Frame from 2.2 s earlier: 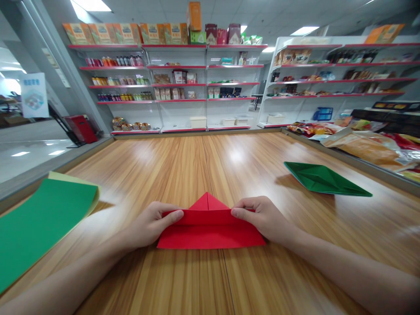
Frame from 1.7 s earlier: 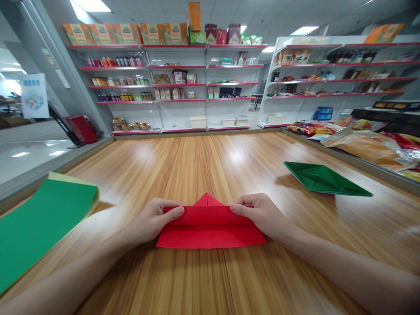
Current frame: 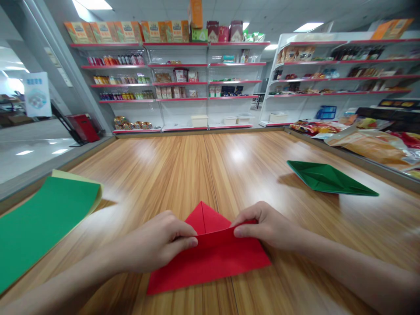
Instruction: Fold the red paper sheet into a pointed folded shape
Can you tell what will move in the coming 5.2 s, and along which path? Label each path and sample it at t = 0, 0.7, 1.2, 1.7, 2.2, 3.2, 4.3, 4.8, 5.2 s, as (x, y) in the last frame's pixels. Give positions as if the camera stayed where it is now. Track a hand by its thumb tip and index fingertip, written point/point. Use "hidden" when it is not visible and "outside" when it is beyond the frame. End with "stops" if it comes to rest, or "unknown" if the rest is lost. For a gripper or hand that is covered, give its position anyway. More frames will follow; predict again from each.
red paper sheet: (207, 252) (210, 232) (211, 230) (212, 236) (211, 239) (213, 244) (212, 251) (212, 232) (212, 230)
left hand: (199, 240)/(184, 258) (183, 229)/(196, 218) (181, 234)/(199, 225) (182, 235)/(199, 228) (188, 227)/(197, 217) (192, 239)/(204, 214) (194, 239)/(204, 224) (193, 239)/(196, 242) (193, 245)/(201, 248)
right hand: (232, 234)/(228, 239) (235, 226)/(231, 222) (239, 229)/(234, 229) (247, 247)/(223, 233) (237, 228)/(224, 221) (236, 230)/(229, 226) (231, 229)/(225, 225) (233, 237)/(226, 238) (232, 244)/(224, 246)

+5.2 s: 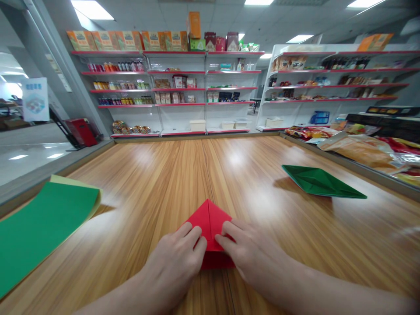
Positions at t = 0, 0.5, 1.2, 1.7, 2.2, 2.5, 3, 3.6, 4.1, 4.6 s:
red paper sheet: (210, 234) (213, 274) (211, 269) (215, 246) (219, 244) (215, 239) (210, 248) (211, 241) (210, 250) (217, 273)
left hand: (192, 249)/(199, 252) (197, 262)/(194, 270) (201, 261)/(184, 273) (199, 249)/(211, 238) (211, 272)/(217, 245) (214, 284)/(217, 246) (197, 237)/(199, 208) (197, 279)/(211, 260) (199, 249)/(203, 225) (199, 269)/(189, 254)
right hand: (230, 247)/(222, 250) (229, 264)/(243, 268) (232, 239)/(241, 243) (228, 227)/(226, 230) (231, 229)/(235, 238) (231, 246)/(239, 245) (235, 231)/(235, 233) (240, 249)/(237, 245) (240, 251)/(234, 249) (227, 266)/(235, 250)

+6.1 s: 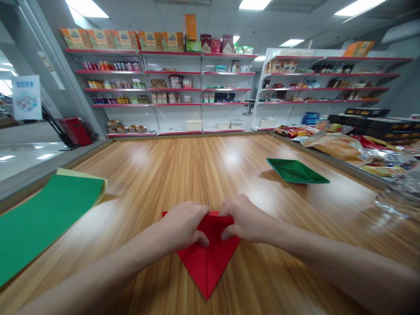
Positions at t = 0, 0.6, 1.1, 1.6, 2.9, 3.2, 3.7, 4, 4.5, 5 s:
red paper sheet: (209, 247) (210, 248) (211, 253) (212, 255) (215, 247) (211, 246) (211, 249) (211, 250) (219, 222) (217, 212)
left hand: (208, 246)/(204, 227) (206, 237)/(205, 235) (199, 240)/(207, 242) (209, 235)/(208, 243) (204, 244)/(205, 245) (203, 239)/(202, 243) (208, 242)/(205, 232) (206, 241)/(208, 237) (194, 221)/(190, 214) (199, 216)/(195, 203)
right hand: (224, 239)/(223, 232) (225, 233)/(226, 234) (232, 230)/(225, 238) (231, 233)/(227, 238) (241, 259)/(248, 248) (242, 254)/(244, 228) (237, 232)/(234, 227) (238, 233)/(240, 232) (245, 208)/(245, 208) (240, 226)/(232, 213)

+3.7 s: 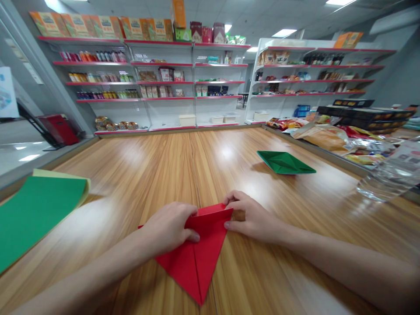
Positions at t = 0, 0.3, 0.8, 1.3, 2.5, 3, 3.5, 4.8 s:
red paper sheet: (199, 243) (199, 245) (208, 216) (206, 207) (202, 216) (205, 212) (204, 218) (213, 226)
left hand: (197, 237)/(194, 227) (195, 236)/(196, 232) (182, 217)/(179, 210) (188, 211)/(184, 198) (180, 187)/(212, 191) (179, 188)/(208, 190) (177, 186)/(206, 188) (206, 220)/(210, 212)
right hand: (225, 225)/(223, 220) (226, 226)/(228, 224) (234, 201)/(234, 201) (228, 219)/(220, 207) (206, 244)/(196, 222) (194, 269)/(184, 249) (216, 220)/(207, 207) (220, 216)/(219, 209)

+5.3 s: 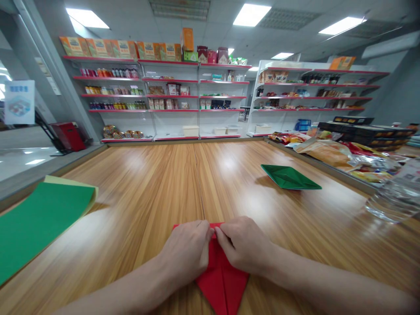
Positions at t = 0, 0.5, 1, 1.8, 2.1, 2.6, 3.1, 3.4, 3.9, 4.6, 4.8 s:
red paper sheet: (218, 261) (218, 270) (218, 273) (218, 275) (217, 276) (217, 273) (217, 238) (213, 233) (221, 240) (223, 239) (224, 238)
left hand: (209, 231)/(206, 243) (215, 225)/(206, 249) (216, 234)/(209, 260) (218, 238)/(210, 261) (217, 234)/(209, 259) (214, 229)/(207, 249) (202, 221)/(202, 226) (200, 225)/(201, 229) (218, 250)/(222, 229) (227, 260)/(225, 233) (227, 261)/(224, 232)
right hand: (219, 231)/(227, 246) (218, 232)/(231, 257) (218, 243)/(234, 265) (219, 246)/(234, 268) (218, 243)/(233, 265) (215, 235)/(228, 258) (225, 214)/(229, 220) (223, 224)/(222, 231) (226, 219)/(219, 216) (216, 215)/(220, 207) (216, 214)/(220, 207)

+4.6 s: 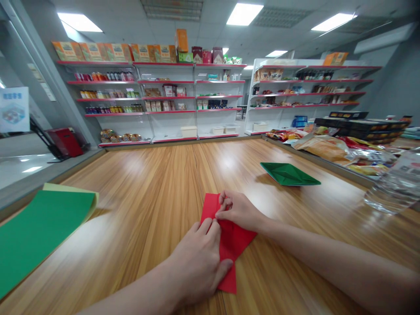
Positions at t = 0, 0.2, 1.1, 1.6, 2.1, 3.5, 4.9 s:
red paper sheet: (226, 238) (227, 237) (226, 238) (224, 236) (220, 234) (213, 200) (204, 192)
left hand: (232, 259)/(228, 233) (232, 260)/(227, 232) (231, 259)/(225, 233) (227, 253)/(225, 235) (216, 241)/(220, 225) (215, 228)/(212, 224) (192, 203)/(193, 195)
right hand: (218, 215)/(221, 207) (218, 214)/(222, 206) (216, 200)/(222, 192) (222, 184)/(223, 186) (216, 203)/(223, 201) (218, 179)/(218, 183) (213, 188)/(211, 186)

